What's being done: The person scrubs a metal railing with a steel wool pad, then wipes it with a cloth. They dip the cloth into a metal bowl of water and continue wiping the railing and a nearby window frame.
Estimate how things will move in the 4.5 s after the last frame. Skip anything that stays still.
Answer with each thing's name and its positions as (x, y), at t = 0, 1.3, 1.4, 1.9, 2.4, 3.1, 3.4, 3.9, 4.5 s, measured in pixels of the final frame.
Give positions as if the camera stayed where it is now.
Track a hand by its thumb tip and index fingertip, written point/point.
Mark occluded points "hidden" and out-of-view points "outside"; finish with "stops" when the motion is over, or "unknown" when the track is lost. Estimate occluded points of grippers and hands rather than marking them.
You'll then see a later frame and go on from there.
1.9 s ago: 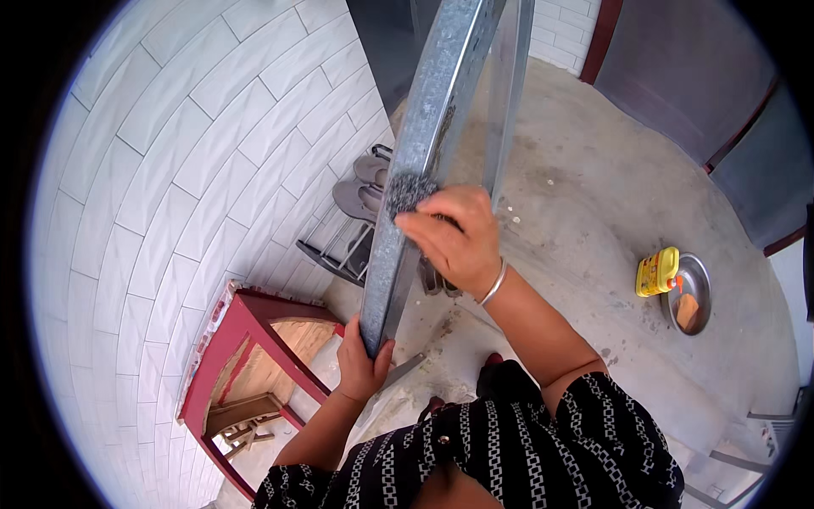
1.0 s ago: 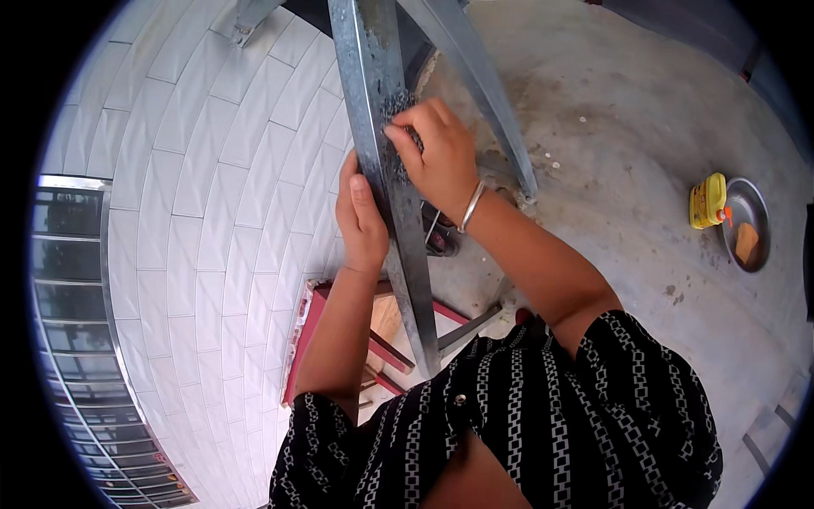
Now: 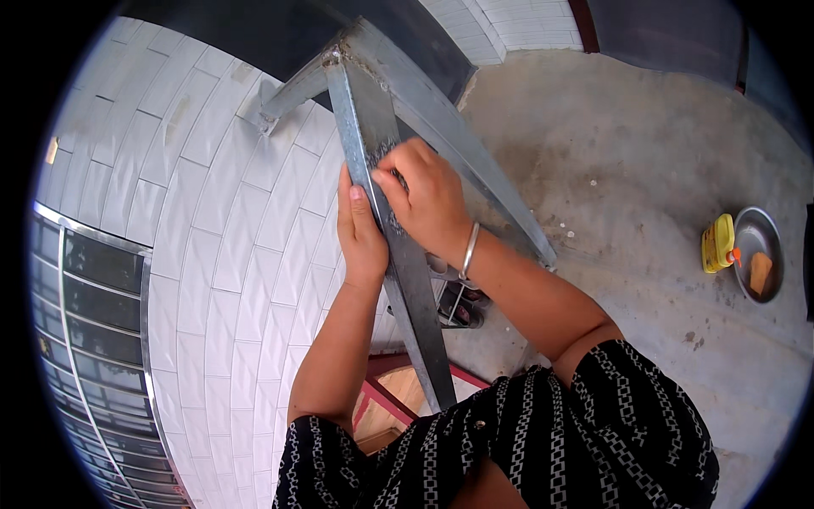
gray steel wool pad: (385, 165) (378, 162) (412, 222) (678, 241) (772, 347) (348, 210) (402, 238) (393, 150) (343, 54)
left hand: (353, 185)/(353, 159) (353, 190)/(355, 168) (356, 187)/(352, 164) (672, 259)/(670, 191) (759, 366)/(777, 314) (343, 207)/(319, 189) (405, 244)/(386, 212) (392, 154)/(380, 126) (336, 60)/(327, 43)
right hand: (380, 175)/(393, 174) (373, 184)/(382, 176) (413, 229)/(422, 218) (714, 227)/(695, 219) (792, 356)/(788, 339) (436, 150)/(425, 156) (341, 20)/(347, 4) outside/(378, 17) (355, 4)/(357, 19)

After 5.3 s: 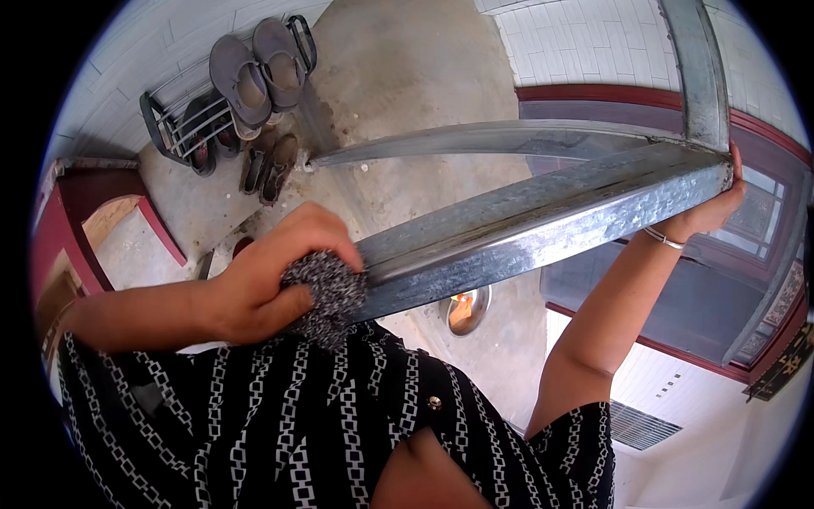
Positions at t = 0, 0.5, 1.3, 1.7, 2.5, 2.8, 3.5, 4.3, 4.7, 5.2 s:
gray steel wool pad: (323, 293) (334, 258) (299, 268) (425, 235) (338, 255) (201, 335) (324, 289) (222, 340) (247, 349) (396, 293)
left hand: (306, 289)/(352, 263) (324, 250)/(366, 234) (306, 264)/(347, 243) (406, 233)/(450, 207) (325, 262)/(349, 231) (204, 334)/(209, 313) (296, 297)/(309, 267) (218, 343)/(223, 322) (237, 349)/(255, 327) (376, 287)/(412, 263)
right hand: (742, 184)/(729, 133) (743, 186)/(729, 138) (741, 188)/(727, 144) (737, 178)/(726, 134) (737, 152)/(735, 129) (334, 286)/(342, 269) (324, 280)/(340, 282) (350, 330)/(366, 325) (437, 390)/(428, 336) (421, 392)/(421, 339)

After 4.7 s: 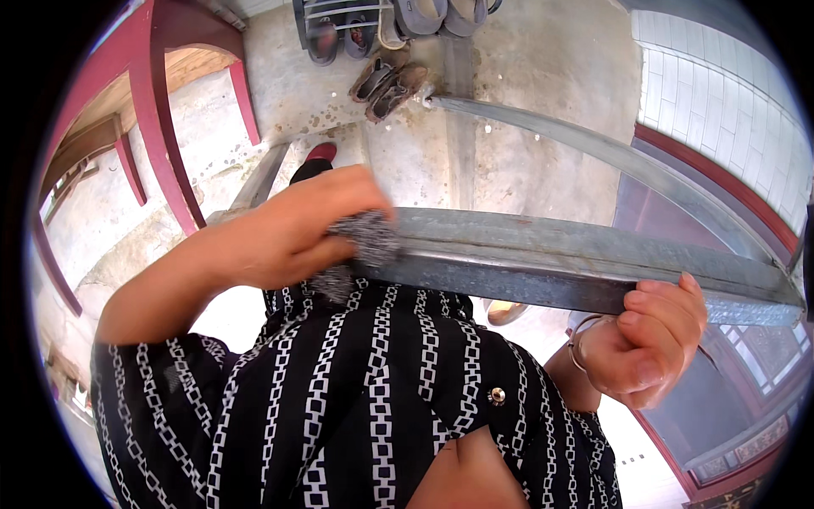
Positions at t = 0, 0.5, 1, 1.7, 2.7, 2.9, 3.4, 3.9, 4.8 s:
gray steel wool pad: (356, 249) (581, 260) (730, 260) (787, 273) (726, 216) (699, 207) (594, 183) (451, 171) (397, 261)
left hand: (337, 244)/(388, 227) (564, 246)/(607, 239) (729, 259)/(748, 258) (794, 265)/(800, 283) (724, 214)/(726, 221) (467, 243)/(476, 225) (488, 236)/(498, 213) (403, 196)/(446, 179) (395, 256)/(420, 221)
right hand: (659, 366)/(631, 314) (661, 363)/(631, 315) (631, 403)/(648, 366) (651, 374)/(654, 364) (593, 305)/(592, 300) (579, 301)/(576, 297) (566, 304)/(563, 299) (545, 308)/(541, 302) (387, 284)/(419, 253)

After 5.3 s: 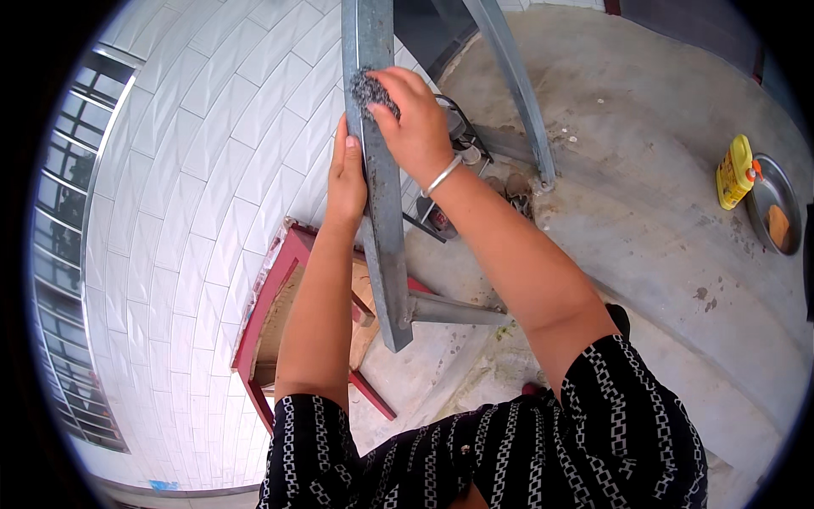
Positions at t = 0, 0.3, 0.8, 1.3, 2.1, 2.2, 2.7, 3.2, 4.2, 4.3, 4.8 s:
gray steel wool pad: (373, 93) (368, 49) outside (378, 162) (384, 236) (393, 312) (401, 278) (399, 250) (397, 263) (396, 240) outside
left hand: (350, 131)/(350, 114) (346, 142)/(371, 146) (348, 148)/(377, 153) (348, 159)/(378, 165) (365, 249)/(383, 243) (368, 249)/(385, 240) (365, 258)/(383, 251) (366, 255)/(385, 250) (376, 262)/(386, 252) (376, 256)/(385, 246) (354, 19)/(359, 20)
right hand: (371, 107)/(374, 77) (373, 55)/(374, 34) outside (397, 177)/(377, 159) (399, 244)/(386, 233) (404, 303)/(392, 297) (414, 284)/(400, 271) (414, 261)/(399, 246) (410, 272)/(392, 255) (410, 250)/(391, 231) outside

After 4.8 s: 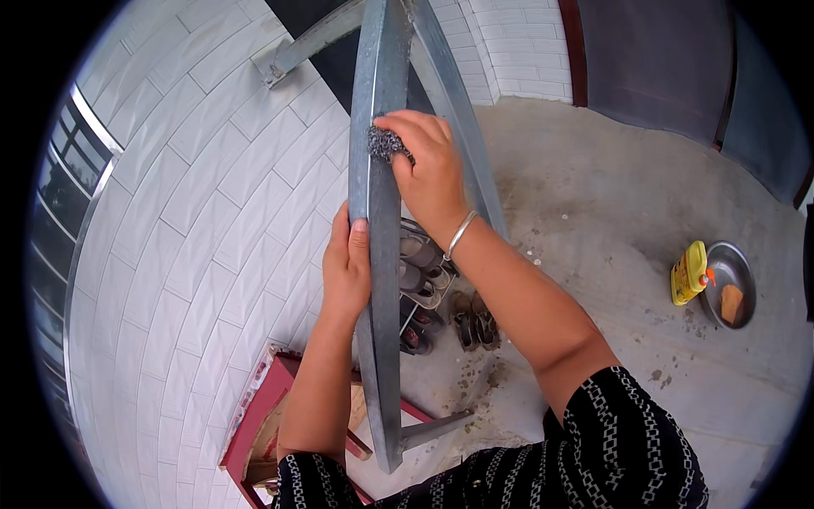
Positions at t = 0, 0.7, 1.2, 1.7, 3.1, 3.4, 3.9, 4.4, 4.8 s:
gray steel wool pad: (385, 143) (403, 33) outside outside (301, 57) (383, 31) (383, 10) outside outside
left hand: (360, 221)/(360, 205) (385, 163)/(356, 149) (415, 45)/(382, 45) (422, 26)/(395, 34) (353, 58)/(367, 62) (341, 59)/(353, 62) (328, 76)/(341, 80) (322, 93)/(336, 105) (332, 85)/(344, 100)
right hand: (403, 148)/(383, 122) (421, 51)/(398, 23) outside outside (308, 54)/(302, 58) (368, 24)/(366, 38) (378, 7)/(371, 18) outside outside

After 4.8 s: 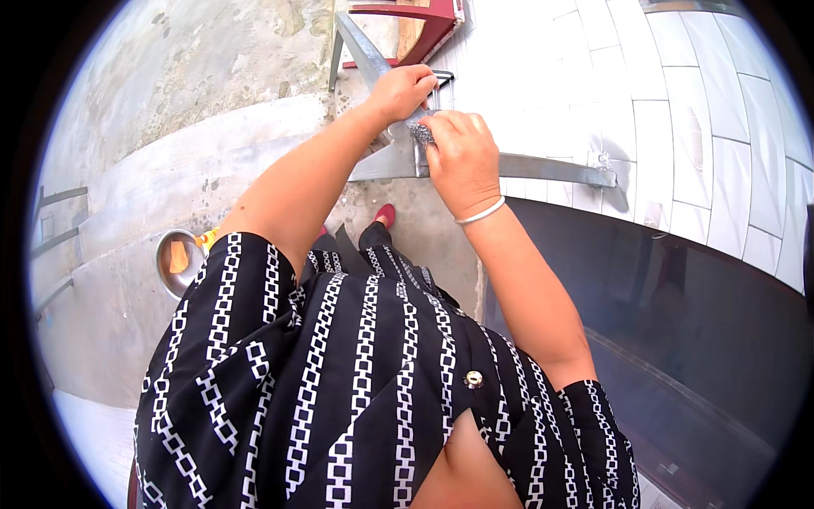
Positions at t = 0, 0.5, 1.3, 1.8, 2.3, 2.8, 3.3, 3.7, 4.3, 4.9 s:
gray steel wool pad: (424, 131) (426, 144) (418, 179) (433, 140) (419, 133) (342, 132) (369, 157) (377, 182) (439, 176) (463, 171)
left hand: (432, 82)/(430, 92) (424, 77)/(427, 83) (423, 79)/(425, 85) (424, 78)/(427, 85) (407, 92)/(414, 85) (341, 120)/(350, 111) (380, 147)/(373, 141) (383, 165)/(371, 163) (434, 164)/(413, 165) (450, 163)/(432, 163)
right hand: (439, 161)/(426, 142) (435, 151)/(428, 136) (426, 176)/(414, 157) (426, 149)/(428, 136) (422, 147)/(416, 128) (404, 100)/(399, 84) (496, 141)/(496, 147) (492, 143)/(494, 145) stops

